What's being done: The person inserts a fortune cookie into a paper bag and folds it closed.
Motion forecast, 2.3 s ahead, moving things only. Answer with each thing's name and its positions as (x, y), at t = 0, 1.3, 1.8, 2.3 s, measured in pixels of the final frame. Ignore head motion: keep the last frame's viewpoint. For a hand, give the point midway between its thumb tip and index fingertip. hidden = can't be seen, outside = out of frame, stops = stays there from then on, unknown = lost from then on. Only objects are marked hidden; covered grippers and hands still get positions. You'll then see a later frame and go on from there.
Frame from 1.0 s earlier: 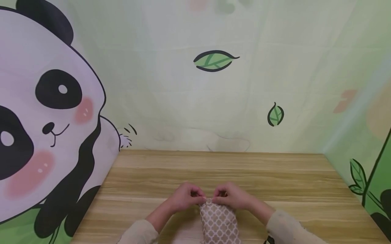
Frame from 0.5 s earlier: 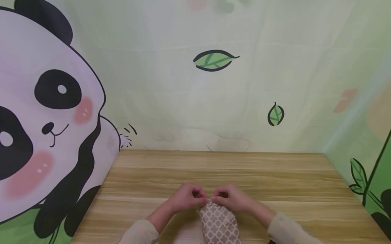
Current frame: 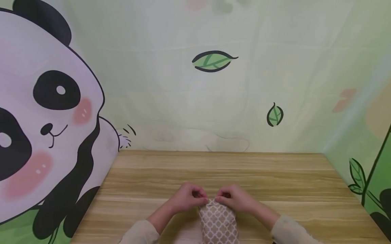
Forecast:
right hand: (212, 195) (223, 199) stops

